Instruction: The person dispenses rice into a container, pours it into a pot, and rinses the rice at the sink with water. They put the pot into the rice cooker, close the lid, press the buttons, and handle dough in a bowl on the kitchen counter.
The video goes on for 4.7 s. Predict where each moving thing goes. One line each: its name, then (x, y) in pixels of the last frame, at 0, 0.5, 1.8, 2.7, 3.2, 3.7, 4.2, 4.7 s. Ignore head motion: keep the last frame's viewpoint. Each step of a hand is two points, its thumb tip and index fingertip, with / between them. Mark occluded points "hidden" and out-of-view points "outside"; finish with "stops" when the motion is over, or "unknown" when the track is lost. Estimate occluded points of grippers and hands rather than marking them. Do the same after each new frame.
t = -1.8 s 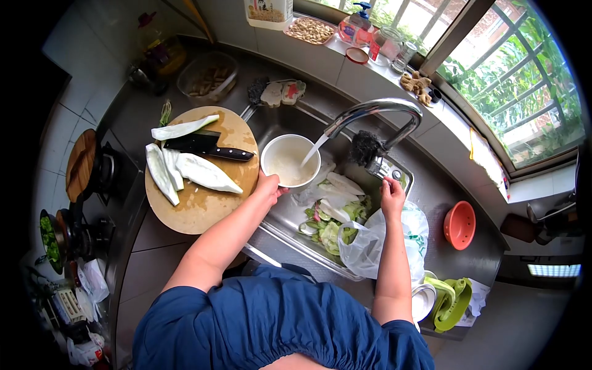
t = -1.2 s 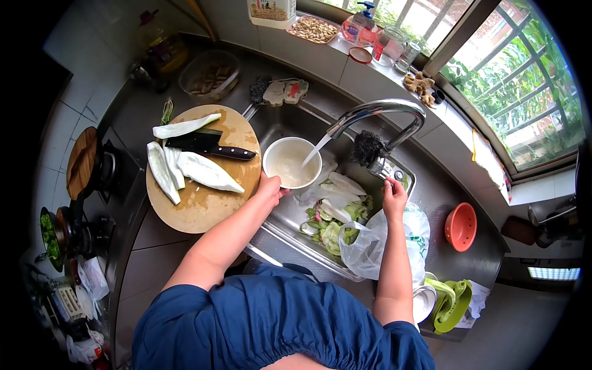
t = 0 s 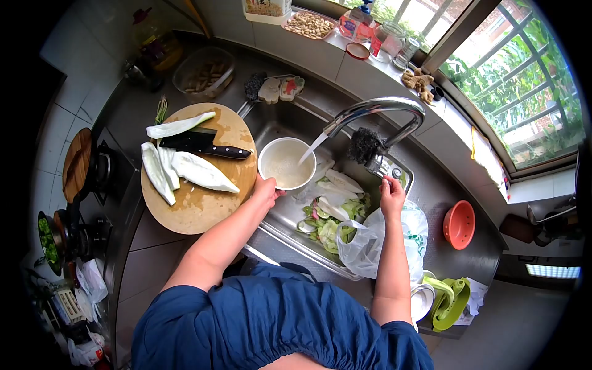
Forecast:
white rice cooker inner pot: (287, 164) (289, 163) (294, 167) (297, 166) stops

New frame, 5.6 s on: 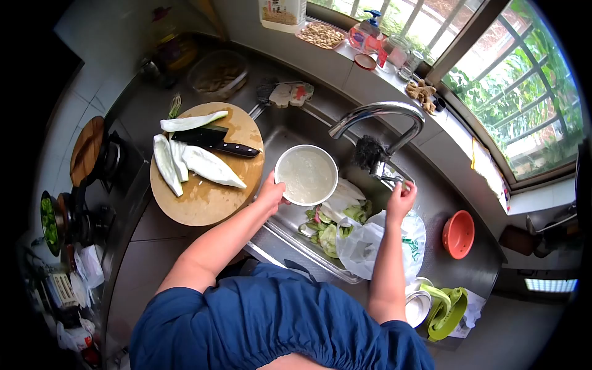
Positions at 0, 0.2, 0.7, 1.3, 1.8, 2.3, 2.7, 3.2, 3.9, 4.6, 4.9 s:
white rice cooker inner pot: (306, 175) (306, 186) (256, 233) (107, 327) (98, 360) outside hidden hidden hidden hidden (88, 369)
left hand: (284, 188)/(284, 170) (284, 198)/(284, 178) (225, 270)/(218, 224) (124, 350)/(98, 333) outside/(102, 369) outside unknown
right hand: (392, 182)/(398, 180) (344, 194)/(343, 188) (296, 243)/(290, 225) (112, 322)/(115, 315) (90, 346)/(96, 346) outside unknown

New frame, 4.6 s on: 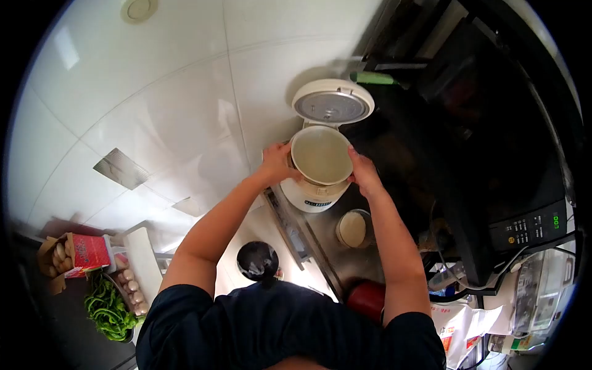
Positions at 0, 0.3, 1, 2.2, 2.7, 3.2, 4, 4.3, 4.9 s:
white rice cooker lid: (333, 103) (333, 103) (323, 159) stops
left hand: (297, 176)/(298, 142) (294, 156)/(290, 130) (307, 179)/(307, 170) (260, 213)/(257, 202) (274, 221)/(271, 213) (299, 221)/(291, 220) (276, 260)/(269, 246) (254, 364)/(241, 353) outside
right hand: (350, 147)/(342, 160) (346, 162)/(352, 161) (330, 220)/(344, 222) (324, 212)/(336, 210) (325, 213)/(336, 208) (328, 221)/(341, 217) (330, 254)/(343, 247) (251, 344)/(248, 331) outside

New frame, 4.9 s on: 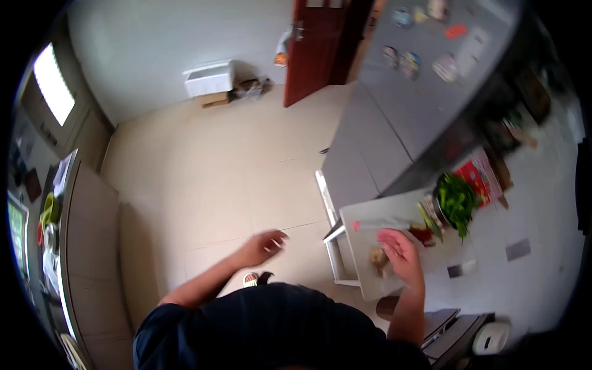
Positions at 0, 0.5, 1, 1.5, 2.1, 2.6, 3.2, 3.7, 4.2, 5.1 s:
red-brown wooden door: (314, 46) (314, 46) (314, 46) (307, 14) (307, 21) (293, 20) (286, 18) hidden hidden hidden
left hand: (281, 251)/(287, 241) (178, 157)/(178, 151) (182, 95)/(180, 92) (190, 54)/(189, 53) (214, 36)/(212, 36) (209, 41)/(206, 43) (206, 49)/(202, 52) (193, 84)/(187, 88) (194, 145)/(192, 152) (116, 320)/(117, 329)
right hand: (384, 246)/(383, 234) (306, 103)/(306, 99) (281, 26)/(283, 22) (290, 13)/(297, 8) (288, 20)/(290, 16) (273, 21)/(276, 19) (270, 20)/(273, 17) (219, 76)/(218, 77) (146, 125)/(146, 126) (97, 235)/(96, 234)

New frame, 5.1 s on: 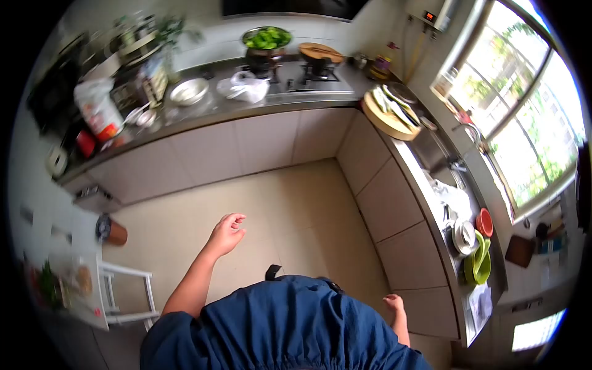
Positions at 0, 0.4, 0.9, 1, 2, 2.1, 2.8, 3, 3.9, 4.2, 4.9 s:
small dark-rimmed white bowl with spoon: (467, 235) (467, 235) (467, 235) (467, 235) (467, 235) (467, 235) (467, 235) (467, 235) (467, 233) (476, 236) (478, 244)
large white ceramic bowl: hidden hidden hidden hidden hidden hidden (458, 235) (458, 235) (458, 235) (460, 236) (470, 189)
left hand: (244, 233)/(245, 220) (290, 160)/(289, 151) (319, 113)/(319, 107) (335, 100)/(335, 97) (379, 99)/(378, 99) (380, 99)/(380, 99) (389, 95)/(395, 87) (392, 98)/(398, 90) (461, 216)/(463, 217) (464, 222)/(462, 223) (468, 179)/(472, 177)
right hand: (381, 300)/(386, 298) (398, 248)/(401, 250) (409, 138)/(411, 137) (407, 124)/(410, 122) (396, 107)/(396, 107) (397, 109)/(398, 109) (434, 144)/(439, 146) (459, 190)/(460, 194) (473, 241)/(474, 244) (481, 243)/(483, 245) (482, 250)/(484, 251)

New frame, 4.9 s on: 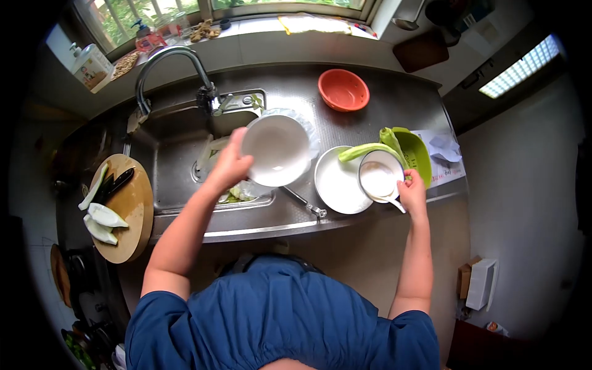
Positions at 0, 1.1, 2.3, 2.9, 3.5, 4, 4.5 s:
small dark-rimmed white bowl with spoon: (381, 176) (325, 211) hidden hidden hidden hidden hidden
large white ceramic bowl: (275, 151) (126, 208) outside outside outside outside outside
left hand: (249, 157)/(251, 131) (124, 230)/(105, 217) outside outside outside outside outside
right hand: (398, 181)/(401, 176) (290, 195)/(289, 181) outside outside outside outside outside

